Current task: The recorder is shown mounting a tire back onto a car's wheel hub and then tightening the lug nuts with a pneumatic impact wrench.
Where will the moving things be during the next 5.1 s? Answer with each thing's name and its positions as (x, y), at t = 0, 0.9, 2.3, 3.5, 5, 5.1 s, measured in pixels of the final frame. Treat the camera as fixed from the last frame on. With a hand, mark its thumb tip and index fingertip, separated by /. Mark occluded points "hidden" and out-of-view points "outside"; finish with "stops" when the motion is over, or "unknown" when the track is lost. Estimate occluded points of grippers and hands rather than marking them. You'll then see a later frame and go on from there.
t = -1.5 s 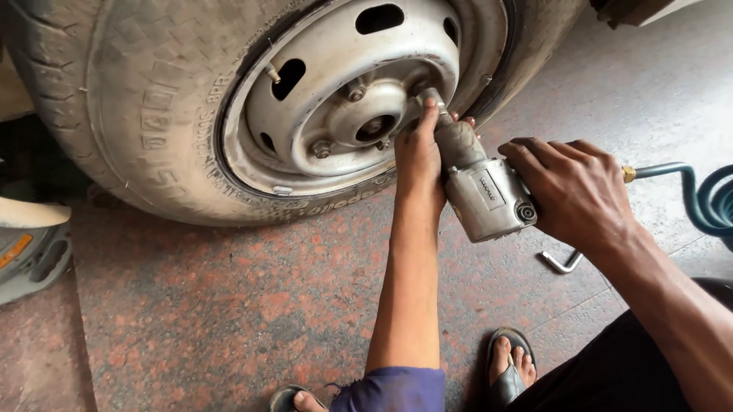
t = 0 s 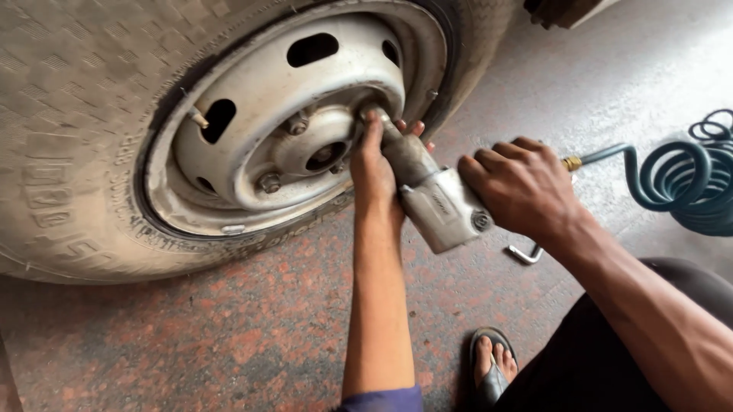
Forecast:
silver pneumatic impact wrench: (436, 200) (436, 200) (425, 240) (385, 241) (356, 271) (345, 265)
teal coiled air hose: (678, 181) (678, 179) (660, 231) (606, 224) (591, 242) (583, 239)
left hand: (372, 111)/(395, 114) (371, 110)/(396, 118) (359, 164)/(383, 163) (332, 171)/(354, 177) (285, 192)/(316, 196) (276, 189)/(307, 191)
right hand: (467, 170)/(469, 167) (464, 173)/(471, 170) (462, 221)/(453, 206) (417, 222)/(419, 210) (400, 251)/(391, 234) (390, 248)/(384, 234)

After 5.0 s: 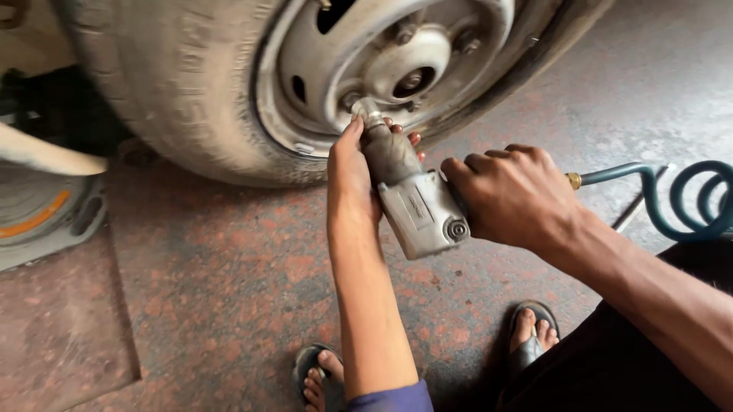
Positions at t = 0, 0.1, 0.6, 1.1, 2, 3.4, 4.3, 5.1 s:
silver pneumatic impact wrench: (415, 204) (405, 196) (397, 195) (398, 197) (396, 197) (466, 153) stops
teal coiled air hose: (691, 200) (681, 195) (660, 189) (657, 193) (659, 192) (727, 158) outside outside
left hand: (357, 114)/(387, 123) (350, 110)/(378, 118) (345, 99)/(372, 112) (349, 99)/(371, 110) (347, 100)/(370, 109) (392, 35)/(427, 50) (395, 38)/(426, 48) (401, 36)/(433, 46)
right hand: (463, 190)/(457, 172) (454, 185)/(450, 171) (438, 182)/(441, 169) (442, 187)/(443, 171) (443, 186)/(441, 167) (508, 120)/(507, 116) stops

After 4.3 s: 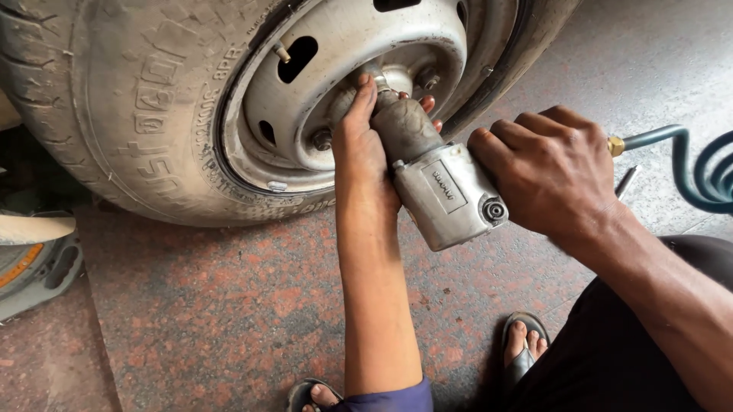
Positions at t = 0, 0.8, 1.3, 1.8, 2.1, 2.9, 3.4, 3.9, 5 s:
silver pneumatic impact wrench: (440, 183) (439, 183) (485, 172) (482, 167) (483, 170) (483, 171) (482, 173) (430, 214) (427, 213)
teal coiled air hose: (702, 172) outside outside outside outside outside outside (674, 200) (659, 202)
left hand: (364, 76)/(396, 83) (369, 75)/(402, 81) (417, 82)/(450, 93) (417, 79)/(451, 91) (415, 78)/(449, 94) (417, 81)/(449, 95) (416, 84)/(448, 99) (372, 146)/(401, 151) (376, 133)/(383, 142)
right hand: (480, 151)/(481, 142) (481, 147)/(479, 137) (524, 147)/(518, 137) (514, 138)/(528, 142) (513, 143)/(528, 146) (518, 143)/(528, 144) (522, 145)/(529, 145) (467, 192)/(468, 182) (460, 195)/(459, 182)

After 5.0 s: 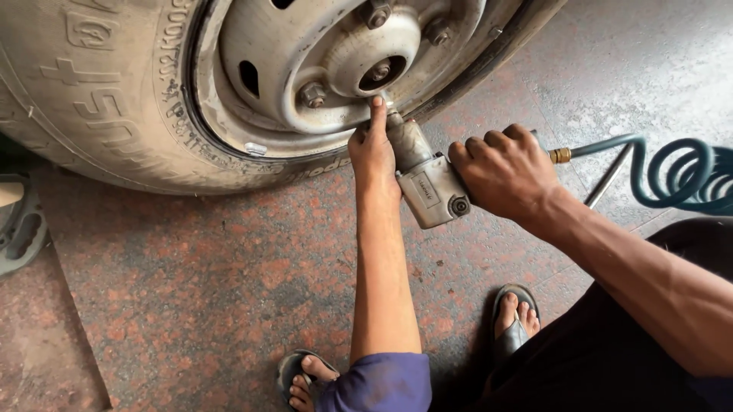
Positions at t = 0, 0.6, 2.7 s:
teal coiled air hose: (678, 175) (722, 188) hidden
left hand: (377, 97)/(383, 108) (381, 101)/(405, 114) (412, 326)/(408, 328)
right hand: (464, 167)/(464, 152) (474, 170)/(468, 144) (435, 92)/(428, 77)

